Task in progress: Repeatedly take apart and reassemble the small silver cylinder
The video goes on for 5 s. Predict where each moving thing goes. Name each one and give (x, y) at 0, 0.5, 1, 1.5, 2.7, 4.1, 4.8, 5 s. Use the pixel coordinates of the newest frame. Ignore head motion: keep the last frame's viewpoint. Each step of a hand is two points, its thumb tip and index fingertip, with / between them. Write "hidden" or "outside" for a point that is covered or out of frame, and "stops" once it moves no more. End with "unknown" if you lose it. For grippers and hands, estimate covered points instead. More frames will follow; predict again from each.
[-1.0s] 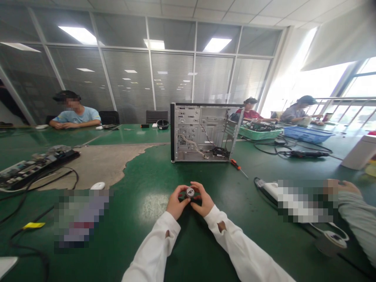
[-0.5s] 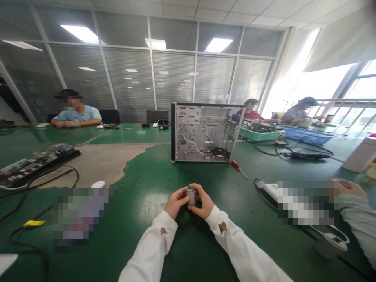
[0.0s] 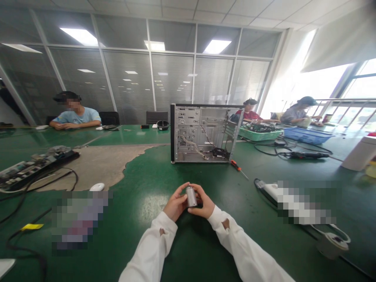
left hand: (188, 196)/(188, 183) (187, 196)/(189, 188) (187, 194)/(190, 193) (187, 193)/(192, 196) (193, 204)/(194, 202) (182, 192)/(181, 197) (191, 202)/(188, 188) (193, 203)/(189, 188)
right hand: (190, 212)/(191, 186) (194, 209)/(191, 190) (194, 200)/(191, 197) (195, 194)/(190, 199) (197, 190)/(196, 188) (191, 215)/(186, 201) (191, 208)/(191, 198) (192, 208)/(191, 194)

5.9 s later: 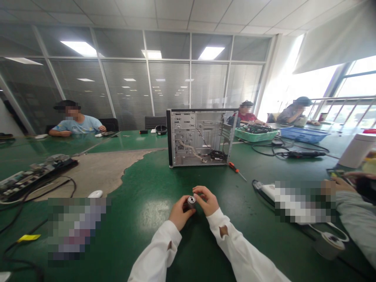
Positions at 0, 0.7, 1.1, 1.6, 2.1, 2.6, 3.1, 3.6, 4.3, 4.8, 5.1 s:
small silver cylinder: (191, 203) (182, 199) stops
tiny dark insert: (194, 193) (199, 201) stops
left hand: (195, 211)/(194, 198) (180, 208)/(182, 193) (178, 208)/(182, 193) (177, 208)/(184, 196) stops
right hand: (196, 195)/(194, 193) (202, 203)/(198, 200) stops

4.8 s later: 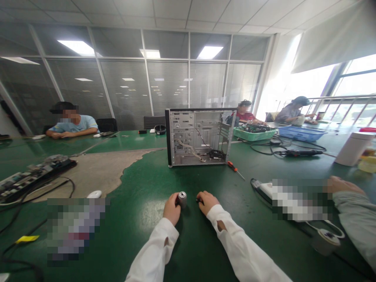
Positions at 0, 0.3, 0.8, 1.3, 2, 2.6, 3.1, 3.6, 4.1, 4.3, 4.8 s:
small silver cylinder: (182, 199) (182, 199) (183, 199) (184, 200) (224, 217) (301, 223) (298, 227) stops
right hand: (202, 204)/(198, 200) (202, 204)/(198, 200) (202, 203)/(198, 200) (198, 201)/(192, 192) (225, 221)/(221, 209) (299, 222)/(296, 213) (205, 214)/(195, 199) (224, 217)/(218, 218) (309, 217)/(305, 213) (307, 216)/(303, 211) (305, 215)/(299, 210)

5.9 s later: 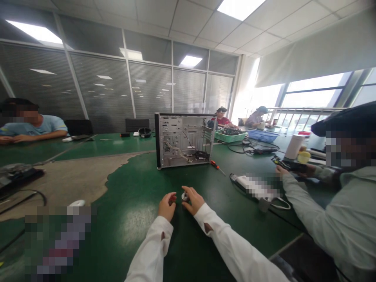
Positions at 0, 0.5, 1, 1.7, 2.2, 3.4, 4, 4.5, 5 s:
small silver cylinder: (186, 197) (177, 195) (178, 195) (180, 198) (179, 198) (182, 193) stops
left hand: (173, 205)/(176, 194) (177, 203)/(176, 192) (179, 202)/(178, 194) (180, 198)/(178, 192) (177, 194)/(176, 192) (182, 199)/(180, 193) (182, 198)/(181, 193) (180, 198)/(180, 192) (175, 195)/(179, 193)
right hand: (186, 204)/(183, 187) (182, 206)/(176, 191) (182, 206)/(176, 193) (181, 211)/(179, 190) (180, 209)/(178, 193) (186, 188)/(181, 202) (186, 188)/(181, 203) (187, 188)/(181, 198) (182, 193)/(183, 190)

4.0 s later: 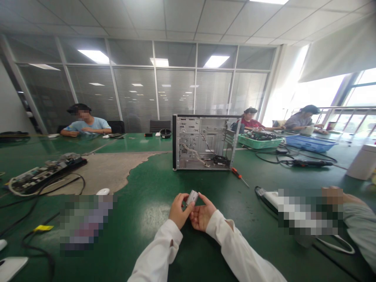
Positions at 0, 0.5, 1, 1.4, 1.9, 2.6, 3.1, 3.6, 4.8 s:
left hand: (192, 204)/(192, 198) (190, 203)/(192, 197) (186, 198)/(191, 197) (184, 195)/(190, 200) (186, 197)/(190, 199) (191, 202)/(185, 198) (191, 202)/(186, 199) (180, 193)/(185, 197) (183, 197)/(182, 193)
right hand: (198, 193)/(191, 208) (199, 193)/(192, 203) (193, 198)/(195, 195) (190, 208)/(194, 191) (193, 214)/(191, 192) (193, 212)/(191, 193) (190, 212)/(192, 192) (191, 201)/(190, 198) (196, 211)/(192, 194)

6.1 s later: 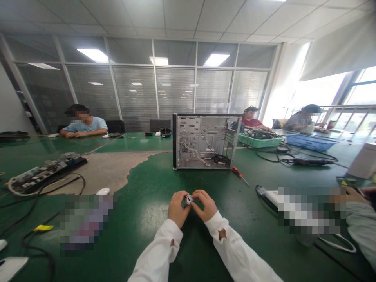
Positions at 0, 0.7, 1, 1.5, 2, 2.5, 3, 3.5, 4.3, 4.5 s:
small silver cylinder: (189, 200) (189, 201) (190, 202) (190, 201) (186, 199) (185, 199) (185, 199) (184, 198) (242, 239) (296, 252)
tiny dark insert: hidden hidden hidden (197, 196) (201, 203) stops
left hand: (189, 204)/(190, 197) (190, 205)/(192, 199) (192, 205)/(193, 199) (192, 207)/(191, 198) (189, 203)/(186, 195) (185, 205)/(185, 193) (176, 205)/(179, 192) (178, 207)/(182, 191) (179, 207)/(179, 193) (179, 206)/(179, 192)
right hand: (195, 204)/(192, 199) (195, 204)/(193, 202) (196, 203)/(193, 202) (199, 199)/(198, 198) (202, 203)/(201, 202) (209, 191)/(210, 189) (213, 190)/(212, 188) (188, 208)/(191, 192) (234, 241)/(234, 226) (282, 248)/(289, 237)

